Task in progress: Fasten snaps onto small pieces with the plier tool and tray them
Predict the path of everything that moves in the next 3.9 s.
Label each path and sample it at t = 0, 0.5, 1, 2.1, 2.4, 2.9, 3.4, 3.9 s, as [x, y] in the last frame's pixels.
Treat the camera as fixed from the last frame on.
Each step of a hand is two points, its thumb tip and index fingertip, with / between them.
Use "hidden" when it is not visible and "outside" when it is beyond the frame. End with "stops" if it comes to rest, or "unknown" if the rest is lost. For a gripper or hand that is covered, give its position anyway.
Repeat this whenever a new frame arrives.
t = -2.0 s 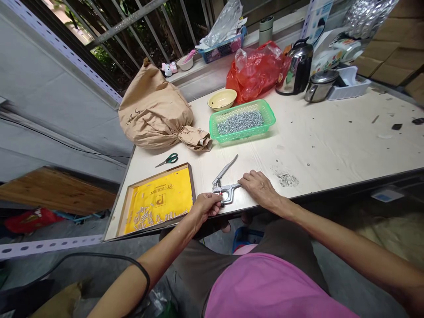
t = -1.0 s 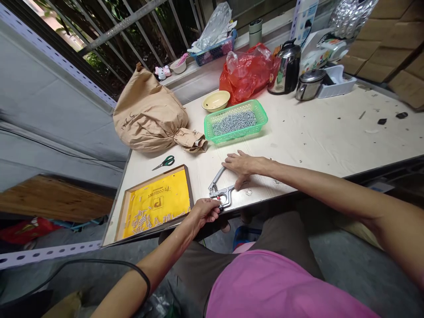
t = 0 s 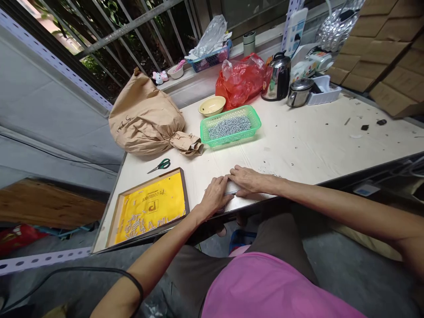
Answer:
silver snap pliers: [229, 186] [230, 188] [218, 193] [221, 201] [220, 200] [220, 200] [219, 194] [220, 191]
small metal piece: hidden hidden hidden hidden hidden hidden [202, 201] [212, 201]
left hand: [232, 195]/[231, 178] [233, 192]/[231, 191] [245, 206]/[246, 196] [247, 220]/[243, 202] [151, 216]/[157, 207] [143, 219]/[150, 215] [204, 201]/[203, 207] [215, 198]/[210, 207]
right hand: [237, 194]/[233, 182] [233, 191]/[236, 190] [234, 173]/[235, 173] [183, 197]/[180, 197] [205, 130]/[203, 123] [234, 199]/[230, 195] [238, 196]/[234, 196] [240, 192]/[236, 192]

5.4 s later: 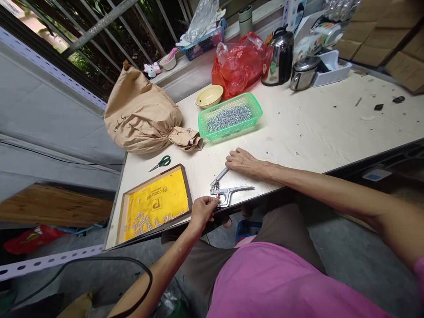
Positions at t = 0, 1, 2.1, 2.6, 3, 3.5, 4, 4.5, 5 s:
silver snap pliers: [225, 188] [223, 188] [221, 191] [221, 190] [222, 191] [221, 191] [227, 184] [224, 181] [215, 184]
left hand: [220, 199]/[218, 205] [215, 198]/[213, 202] [209, 196]/[210, 200] [214, 200]/[214, 204] [217, 202]/[215, 206] [214, 199]/[212, 201] [229, 194]/[227, 180] [226, 181]/[222, 178] [243, 193]/[239, 180]
right hand: [231, 164]/[232, 168] [233, 166]/[234, 168] [234, 168]/[233, 170] [232, 167]/[231, 169] [229, 175]/[233, 174] [233, 195]/[233, 182] [234, 193]/[231, 181] [229, 178]/[231, 177] [228, 166]/[227, 164]

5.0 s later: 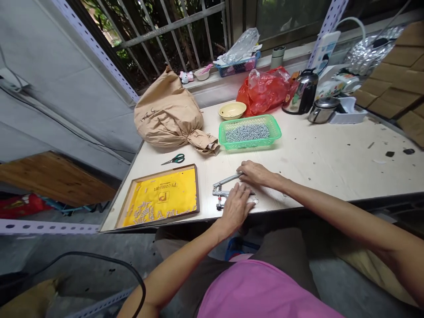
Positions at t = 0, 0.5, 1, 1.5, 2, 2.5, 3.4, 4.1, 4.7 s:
silver snap pliers: [225, 189] [230, 190] [226, 198] [226, 198] [226, 191] [228, 191] [228, 194] [226, 195] [234, 192]
small metal piece: hidden hidden hidden hidden [172, 192] [219, 197] [221, 206] [220, 207] hidden
left hand: [253, 203]/[250, 190] [256, 208]/[251, 197] [196, 202]/[199, 194] [147, 209]/[150, 214] [170, 192]/[172, 193] [221, 195]/[217, 202] [227, 205]/[218, 211] [226, 206]/[217, 212] [236, 201]/[237, 184]
right hand: [240, 176]/[239, 174] [219, 201]/[222, 202] [215, 142]/[216, 143] [236, 180]/[233, 177] [240, 196]/[237, 196] [246, 194]/[244, 196] [247, 198]/[246, 199] [238, 200]/[235, 181] [240, 201]/[238, 188]

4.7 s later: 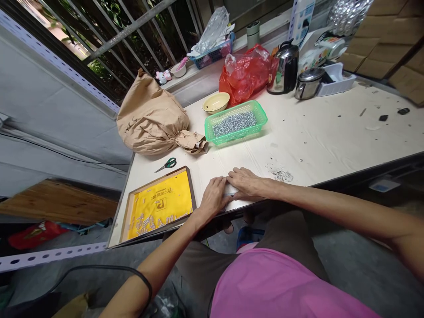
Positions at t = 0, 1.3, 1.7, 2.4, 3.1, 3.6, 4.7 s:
silver snap pliers: [229, 187] [221, 194] [225, 193] [226, 201] [221, 194] stops
small metal piece: hidden hidden hidden hidden hidden [210, 200] [215, 207]
left hand: [231, 197]/[229, 180] [255, 210]/[250, 193] [257, 215]/[250, 197] [153, 209]/[158, 205] [157, 205]/[160, 207] [213, 199]/[209, 203] [219, 208]/[215, 210]
right hand: [235, 196]/[231, 183] [234, 173]/[235, 172] [212, 204]/[215, 203] unknown

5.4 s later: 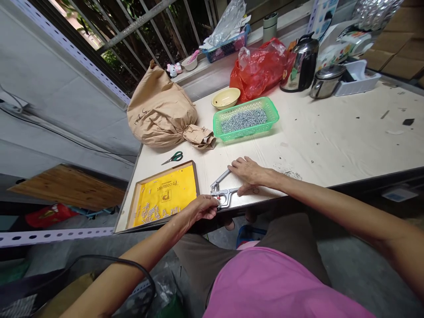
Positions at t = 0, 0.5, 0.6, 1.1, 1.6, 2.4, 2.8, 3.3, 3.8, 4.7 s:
silver snap pliers: [225, 189] [226, 188] [230, 186] [235, 185] [234, 182] [222, 193] [222, 193] [222, 193] [222, 193] [228, 188]
small metal piece: [219, 202] hidden hidden hidden hidden hidden hidden [201, 152] hidden hidden
left hand: [224, 203]/[219, 205] [225, 198]/[222, 192] [232, 195]/[229, 184] [238, 189]/[236, 186] [239, 191]/[237, 181] [264, 239]/[262, 224] [174, 208]/[178, 203] [146, 197]/[150, 200] unknown
right hand: [239, 195]/[231, 171] [238, 193]/[238, 181] [238, 193]/[238, 180] [238, 188]/[240, 186] [237, 184]/[237, 177] [216, 206]/[219, 206] [215, 203]/[216, 206] [203, 154]/[203, 154] [235, 162]/[234, 161] [245, 188]/[248, 190]

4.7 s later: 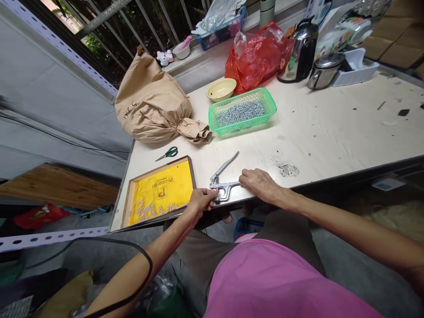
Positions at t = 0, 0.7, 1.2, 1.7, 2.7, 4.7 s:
silver snap pliers: [225, 183] [225, 184] [224, 183] [230, 179] [235, 179] [216, 184]
left hand: [222, 190]/[216, 198] [224, 195]/[216, 201] [222, 195]/[216, 202] [231, 188]/[230, 173] [236, 185]/[235, 175] [244, 192]/[245, 185]
right hand: [242, 183]/[245, 185] [241, 188]/[241, 180] [236, 188]/[231, 168] [238, 189]/[235, 174] [240, 183]/[241, 176] [215, 116]/[219, 118]

